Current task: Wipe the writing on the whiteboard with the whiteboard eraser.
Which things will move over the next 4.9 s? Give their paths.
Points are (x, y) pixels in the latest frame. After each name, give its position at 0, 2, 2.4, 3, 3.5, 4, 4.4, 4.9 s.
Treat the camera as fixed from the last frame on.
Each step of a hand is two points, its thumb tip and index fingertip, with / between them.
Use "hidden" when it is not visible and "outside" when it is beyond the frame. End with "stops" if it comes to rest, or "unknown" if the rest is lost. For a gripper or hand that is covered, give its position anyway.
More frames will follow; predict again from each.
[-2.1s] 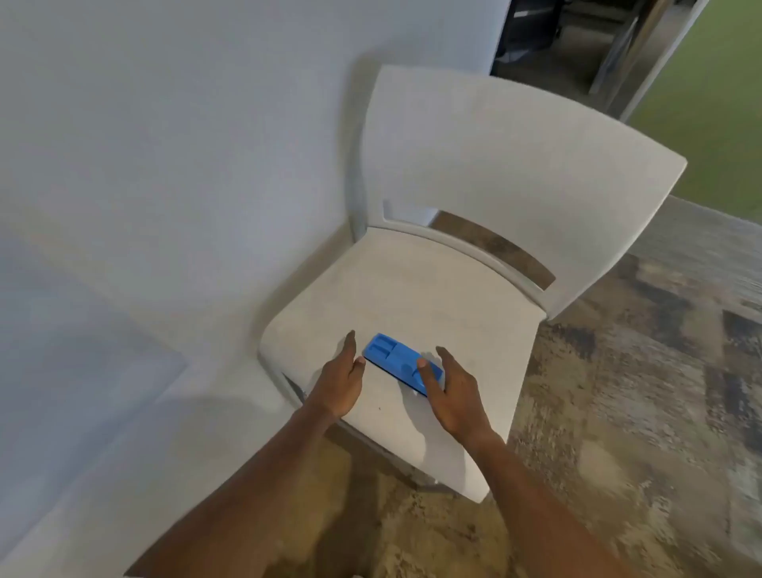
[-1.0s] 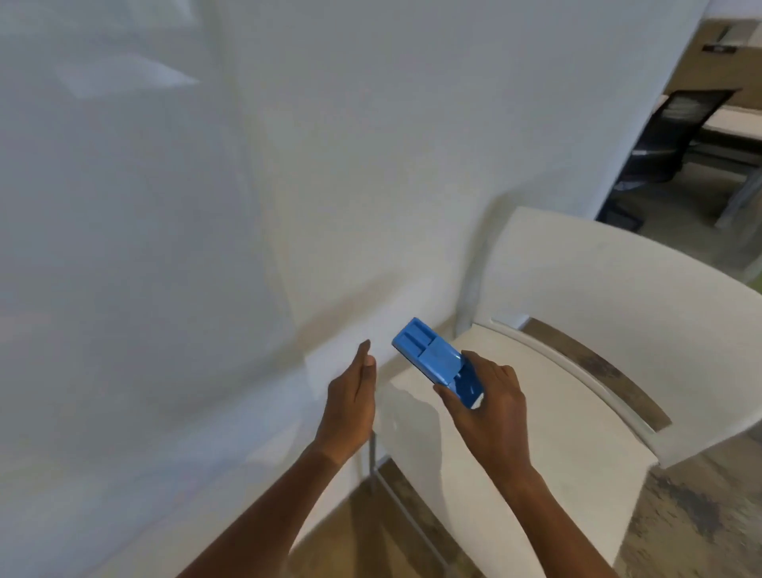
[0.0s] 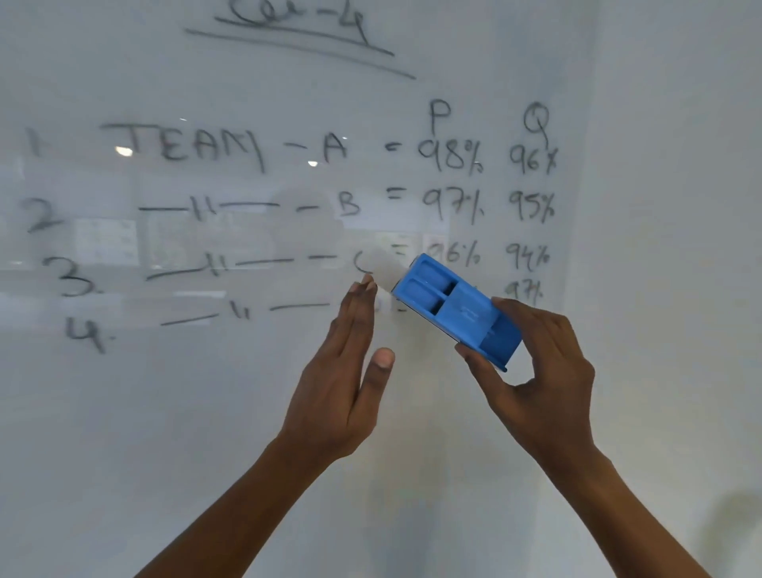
blue whiteboard eraser: (461, 312) (337, 195) (388, 180) (457, 161) (508, 146) (538, 142) (571, 139) (513, 129)
left hand: (375, 339)/(359, 280) (25, 132)/outside unknown
right hand: (462, 347)/(493, 304) (337, 230)/(369, 183) unknown

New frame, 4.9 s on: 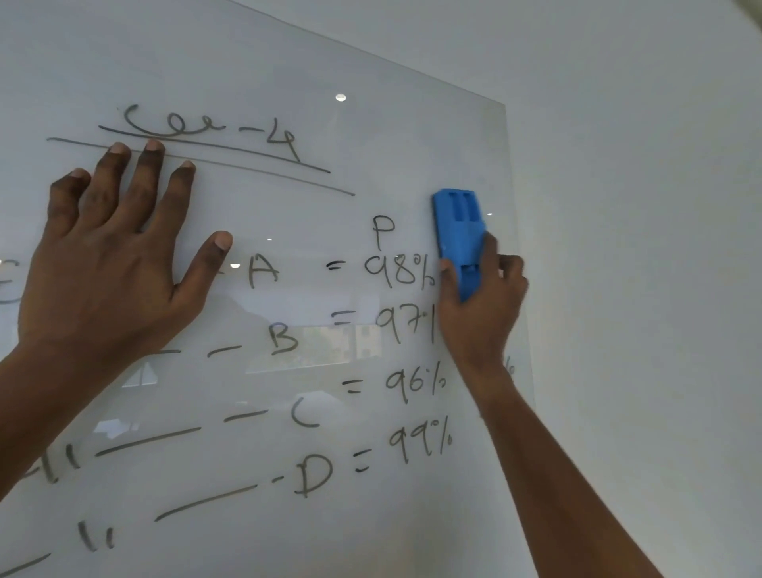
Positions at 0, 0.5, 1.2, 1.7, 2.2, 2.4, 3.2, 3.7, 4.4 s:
blue whiteboard eraser: (462, 242) (512, 237) (437, 246) (438, 226) (385, 244) (390, 268) (414, 249) (462, 275) (385, 329)
right hand: (448, 261)/(489, 236) (492, 250)/(531, 236) (430, 268)/(472, 235) (420, 255)/(463, 224) (374, 263)/(422, 231) (380, 295)/(422, 255) (399, 268)/(445, 237) (429, 300)/(476, 272) (380, 361)/(420, 307)

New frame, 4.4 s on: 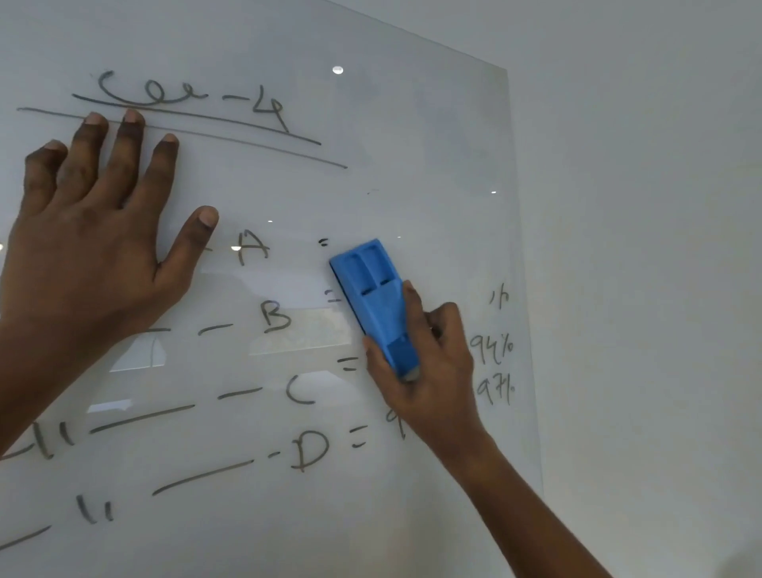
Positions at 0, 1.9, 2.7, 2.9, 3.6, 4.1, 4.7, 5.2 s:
blue whiteboard eraser: (379, 306) (524, 350) (495, 387) (488, 396) (494, 368) (415, 370) (333, 341) (246, 348)
left hand: (199, 212)/(149, 128) (197, 214)/(165, 134) unknown
right hand: (374, 339)/(415, 284) (499, 363)/(544, 338) unknown

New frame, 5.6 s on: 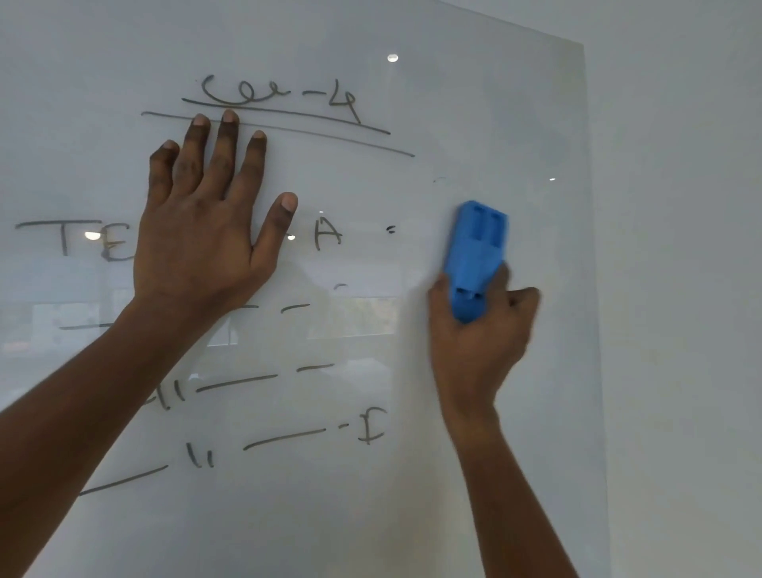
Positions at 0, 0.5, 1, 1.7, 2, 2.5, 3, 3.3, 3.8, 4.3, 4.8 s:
blue whiteboard eraser: (475, 259) (458, 235) (460, 236) (328, 213) (423, 205) (297, 218) (327, 171) (464, 168) (377, 121) (272, 83) (383, 82)
left hand: (278, 197)/(241, 130) (270, 191)/(241, 131) (126, 157)/(58, 70) (26, 191)/outside (21, 190)/outside (24, 193)/outside (50, 242)/outside (27, 192)/outside (19, 192)/outside stops
right hand: (446, 277)/(500, 265) (429, 261)/(484, 231) (435, 256)/(487, 232) (295, 244)/(342, 227) (400, 229)/(440, 229) (304, 243)/(348, 211) (313, 201)/(363, 179) (442, 187)/(481, 197) (366, 146)/(413, 139) (272, 114)/(324, 95) (362, 100)/(415, 104)

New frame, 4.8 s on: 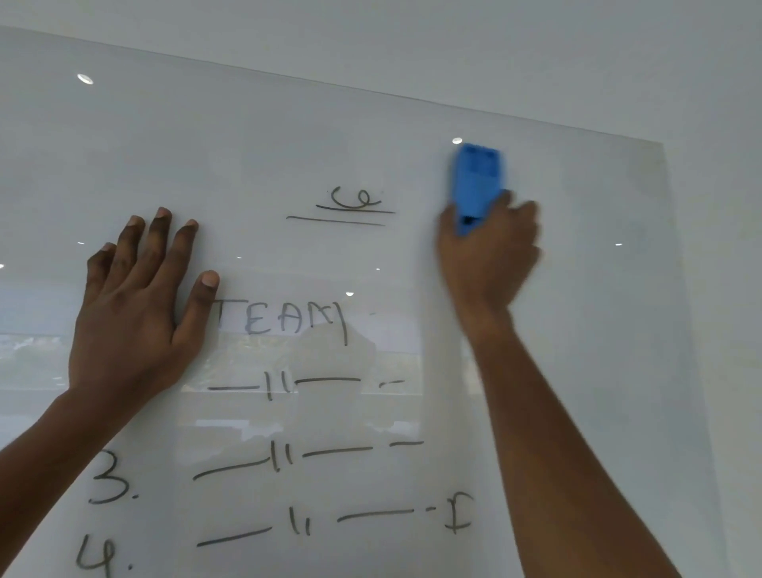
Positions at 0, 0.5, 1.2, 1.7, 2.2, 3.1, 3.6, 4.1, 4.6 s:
blue whiteboard eraser: (476, 188) (549, 221) (466, 315) (545, 378) (589, 437) (411, 523) (431, 408) (495, 341) (464, 339)
left hand: (200, 277)/(180, 222) (193, 272)/(177, 223) (201, 276)/(173, 219) (204, 278)/(176, 218) (203, 278)/(173, 218) (201, 278)/(185, 222) (201, 279)/(176, 224) (200, 275)/(177, 221) (192, 236)/(180, 217)
right hand: (458, 203)/(503, 204) (512, 233)/(551, 248) (449, 335)/(494, 325) (500, 400)/(548, 393) (552, 447)/(599, 451) (401, 548)/(451, 506) (410, 433)/(457, 403) (457, 364)/(501, 354) (433, 358)/(470, 348)

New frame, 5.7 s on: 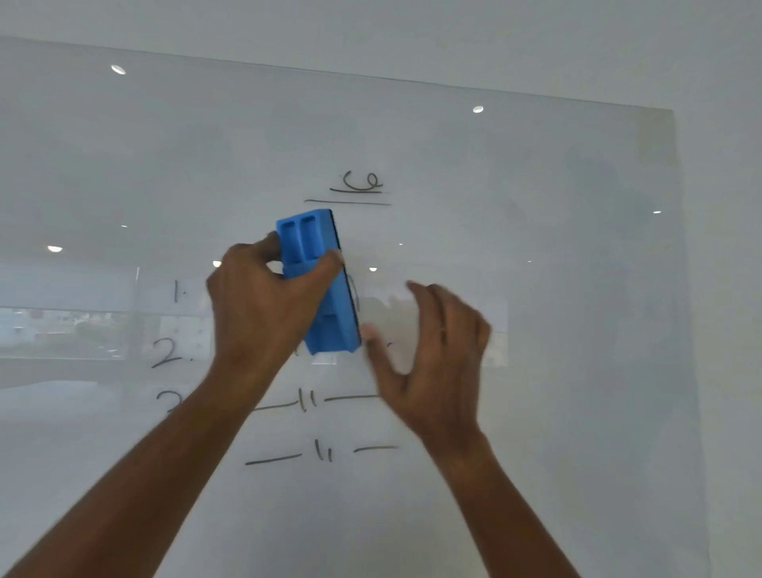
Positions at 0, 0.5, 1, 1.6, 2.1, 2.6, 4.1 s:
blue whiteboard eraser: (319, 280) (103, 297) (226, 301) (234, 304) (118, 299) (184, 328) (87, 416)
left hand: (326, 245)/(292, 230) (118, 256)/(108, 246) (254, 290)/(208, 264) (266, 299)/(222, 267) (136, 283)/(70, 270) (179, 329)/(131, 295) (115, 409)/(60, 395)
right hand: (391, 315)/(423, 285) (491, 291)/(515, 263) (486, 295)/(514, 263) stops

